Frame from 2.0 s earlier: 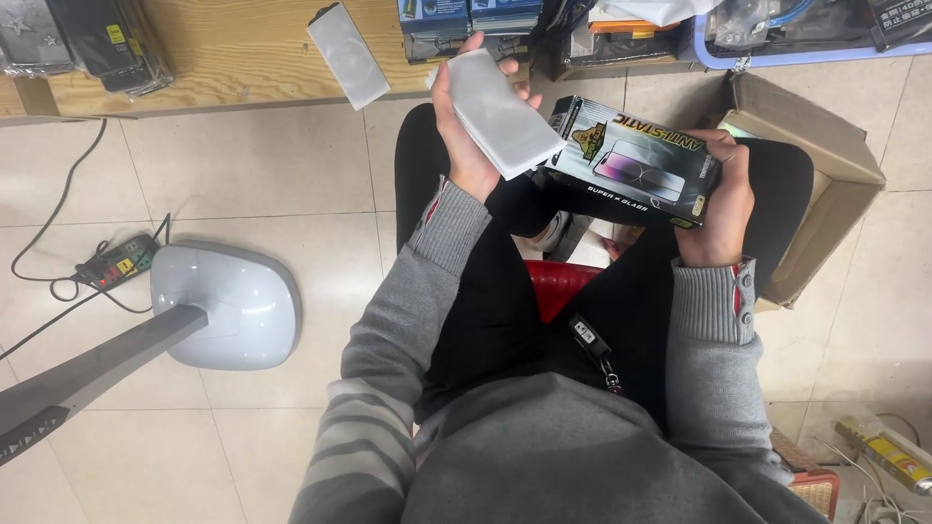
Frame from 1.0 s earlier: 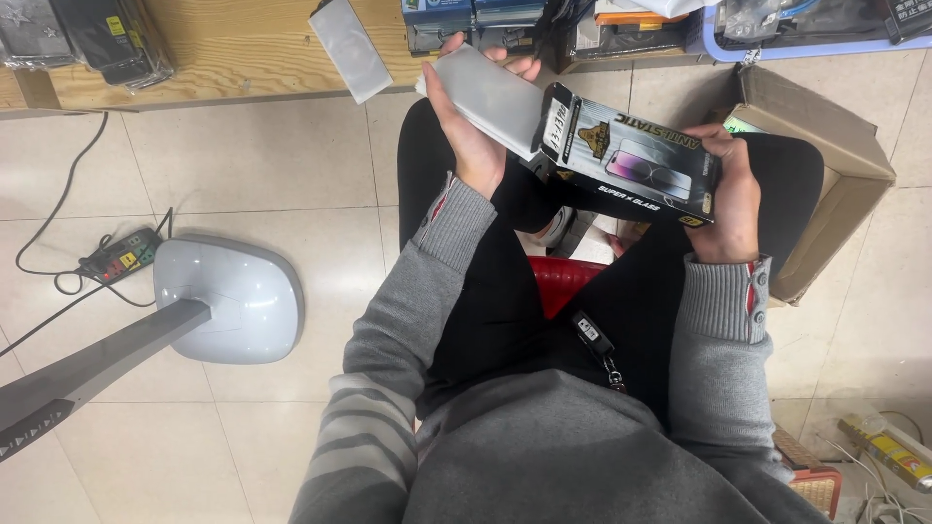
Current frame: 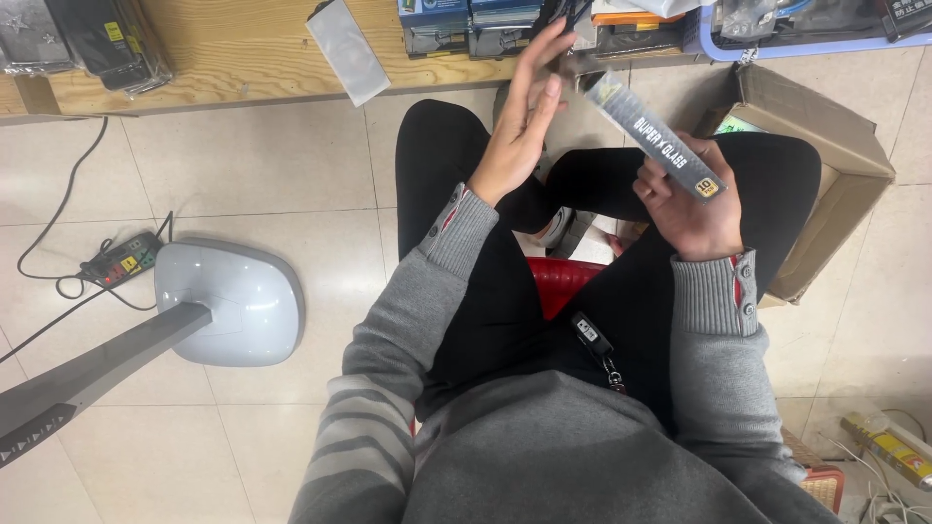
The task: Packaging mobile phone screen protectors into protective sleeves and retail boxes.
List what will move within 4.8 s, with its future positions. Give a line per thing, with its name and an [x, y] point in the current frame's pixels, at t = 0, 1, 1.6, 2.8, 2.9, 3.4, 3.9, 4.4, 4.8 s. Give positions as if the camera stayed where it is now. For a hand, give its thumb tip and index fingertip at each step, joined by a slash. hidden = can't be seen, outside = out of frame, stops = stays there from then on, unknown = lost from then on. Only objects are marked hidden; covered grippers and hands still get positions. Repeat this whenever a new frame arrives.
Anti-Static Super X Glass retail box: [655, 135] [650, 125] [665, 111] [642, 61] [659, 56] outside [751, 181] [737, 151] [749, 144]
left hand: [556, 84]/[555, 27] [560, 91]/[574, 56] [583, 104]/[595, 53] [576, 99]/[551, 45] [582, 103]/[558, 49] [558, 71]/[557, 51] [521, 109]/[511, 77] [534, 115]/[521, 74] [537, 120]/[523, 79]
right hand: [681, 140]/[676, 147] [675, 152]/[659, 160] [686, 140]/[678, 162] [687, 124]/[700, 116] [704, 117]/[708, 108] outside [773, 210]/[784, 211] [735, 160]/[766, 189] [741, 149]/[756, 166]

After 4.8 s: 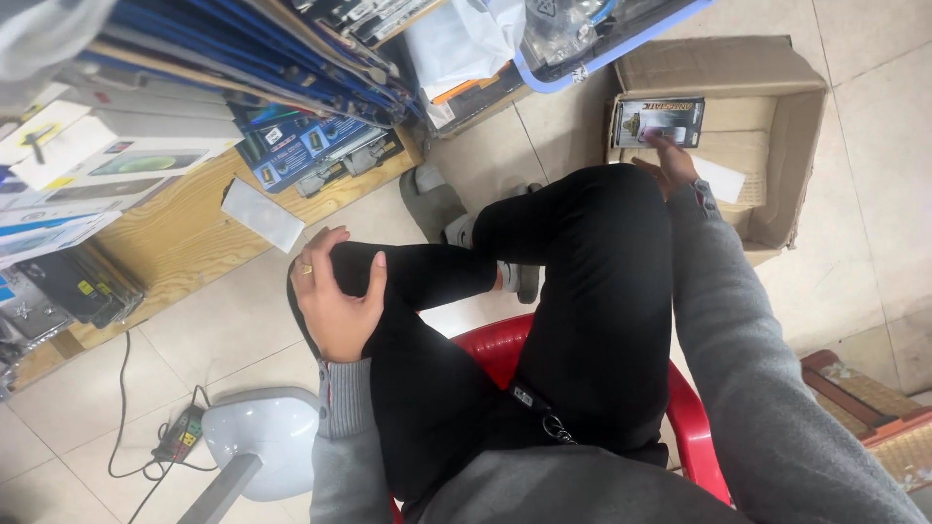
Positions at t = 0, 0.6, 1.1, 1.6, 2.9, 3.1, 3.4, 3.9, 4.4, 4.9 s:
Anti-Static Super X Glass retail box: [658, 122] [610, 142] stops
Anti-Static Super X Glass retail box: hidden hidden hidden [380, 292] [268, 425] [159, 333] [182, 282] [241, 266] [235, 252] [165, 328]
stack of white sleeved screen protectors: hidden hidden hidden hidden [486, 213] [482, 223] [472, 235] [472, 239] [468, 243] [450, 268]
left hand: [381, 253]/[347, 231] [368, 264]/[347, 251] [367, 272]/[346, 256] [359, 289]/[315, 244] [333, 435]/[195, 374] [101, 427]/[72, 380] [193, 318]/[195, 334] [257, 283]/[268, 299] [256, 278]/[263, 298] [347, 281]/[361, 250]
right hand: [651, 131]/[681, 134] [476, 38]/outside [407, 45]/[378, 26] [508, 274]/[535, 239] [496, 203]/[501, 169] [499, 200]/[500, 169] [487, 208]/[491, 173] [491, 214]/[497, 175] [487, 213]/[490, 176] [470, 229]/[461, 191]

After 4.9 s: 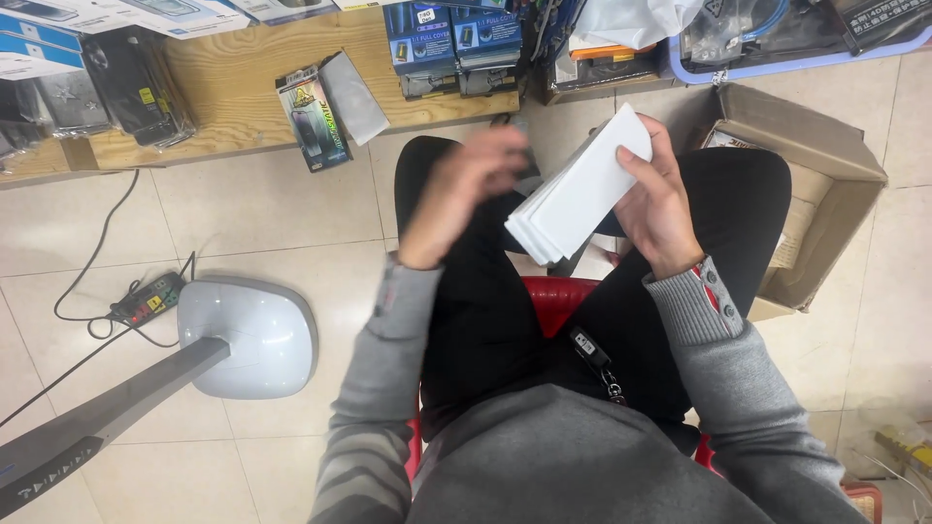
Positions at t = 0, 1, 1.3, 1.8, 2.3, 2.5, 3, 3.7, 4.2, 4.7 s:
stack of white sleeved screen protectors: [580, 186] [579, 180] [561, 199] [553, 193] [561, 204] [558, 202] [560, 204] [560, 207] [560, 203] [578, 192]
left hand: [503, 153]/[521, 132] [557, 174]/[554, 147] [568, 178]/[595, 187] [589, 159]/[586, 177] [585, 218]/[589, 209] [607, 211]/[581, 190] [612, 224]/[589, 198] [613, 223]/[583, 201] [582, 205]/[588, 205] [572, 185]/[566, 144]
right hand: [625, 152]/[627, 116] [605, 160]/[618, 127] [592, 164]/[587, 126] [591, 164]/[602, 151] [606, 165]/[619, 162] [590, 177]/[606, 163] [655, 136]/[658, 133] [678, 124]/[673, 130] [671, 129]/[673, 134] [602, 159]/[625, 123]

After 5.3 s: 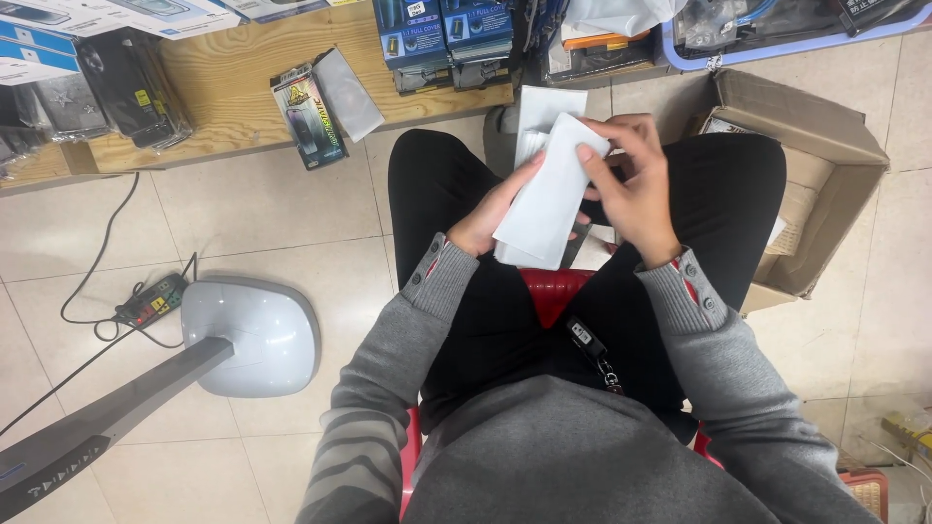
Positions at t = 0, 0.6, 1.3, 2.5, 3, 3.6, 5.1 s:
stack of white sleeved screen protectors: [545, 186] [540, 184] [529, 172] [544, 195] [545, 195] [550, 196] [565, 369]
left hand: [556, 150]/[577, 164] [572, 173]/[555, 163] [548, 148]/[522, 124] [561, 176]/[567, 134] [564, 178]/[567, 131] [569, 179]/[563, 113] [576, 399]/[552, 323]
right hand: [582, 148]/[586, 119] [622, 127]/[616, 128] [635, 114]/[639, 99] [664, 110]/[631, 120] [618, 124]/[622, 118] [586, 141]/[593, 113] [573, 290]/[571, 266]

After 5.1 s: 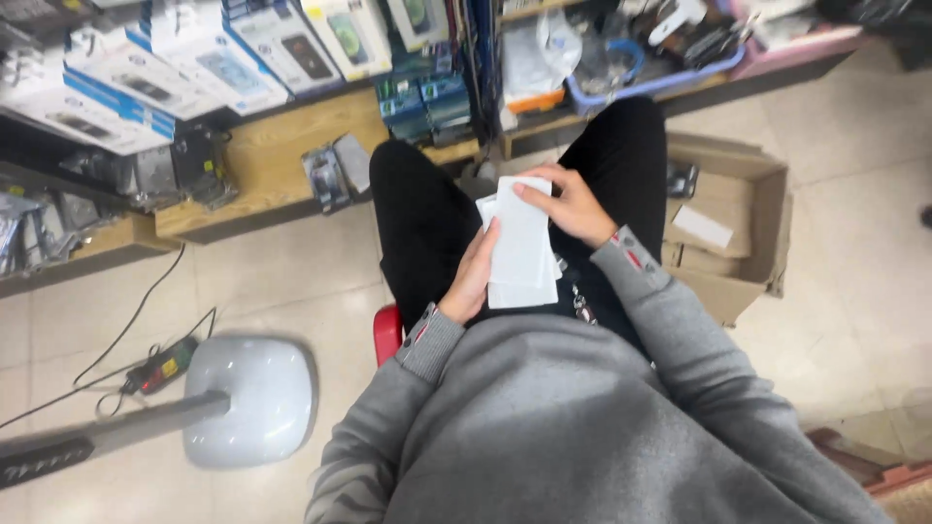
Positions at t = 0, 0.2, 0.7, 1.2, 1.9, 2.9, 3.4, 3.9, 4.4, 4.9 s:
stack of white sleeved screen protectors: [520, 250] [526, 225] [512, 228] [527, 232] [531, 234] [536, 235] [533, 230] [530, 228] [533, 231] [532, 239]
left hand: [508, 202]/[501, 207] [518, 191]/[511, 190] [505, 192]/[481, 186] [533, 206]/[541, 201] [549, 220]/[546, 221] [552, 225]/[548, 221] [545, 219]/[543, 214] [541, 216]/[537, 204] [535, 215]/[538, 199] [514, 209]/[542, 202]
right hand: [516, 191]/[513, 177] [535, 163]/[533, 152] [585, 133]/[592, 126] [551, 153]/[557, 147] [567, 136]/[558, 159] [585, 127]/[581, 140] [557, 156]/[553, 155] [553, 163]/[547, 154] [556, 175]/[541, 160] [551, 172]/[551, 172]

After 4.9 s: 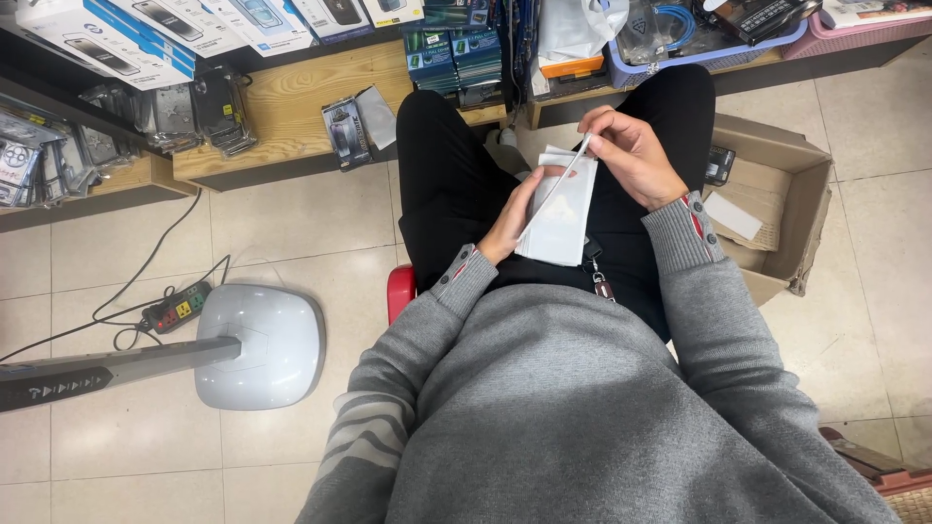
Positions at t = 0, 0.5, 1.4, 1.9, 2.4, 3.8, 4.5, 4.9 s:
stack of white sleeved screen protectors: [558, 210] [561, 203] [565, 201] [561, 204] [554, 207] [537, 199] [553, 213] [542, 203]
black screen protector with gold logo: hidden hidden [601, 119] [635, 95] [596, 131] [534, 113] [578, 134] [547, 116]
left hand: [543, 177]/[572, 172] [557, 184]/[575, 174] [571, 188]/[576, 197] [558, 184]/[569, 194] [547, 176]/[561, 195] [530, 158]/[540, 176] [555, 181]/[565, 181] [540, 161]/[549, 181]
right hand: [587, 140]/[587, 140] [592, 123]/[591, 130] [603, 114]/[601, 127] [674, 78]/[678, 115] [622, 98]/[633, 131] [547, 170]/[524, 158] [609, 109]/[609, 68] [550, 165]/[531, 137]

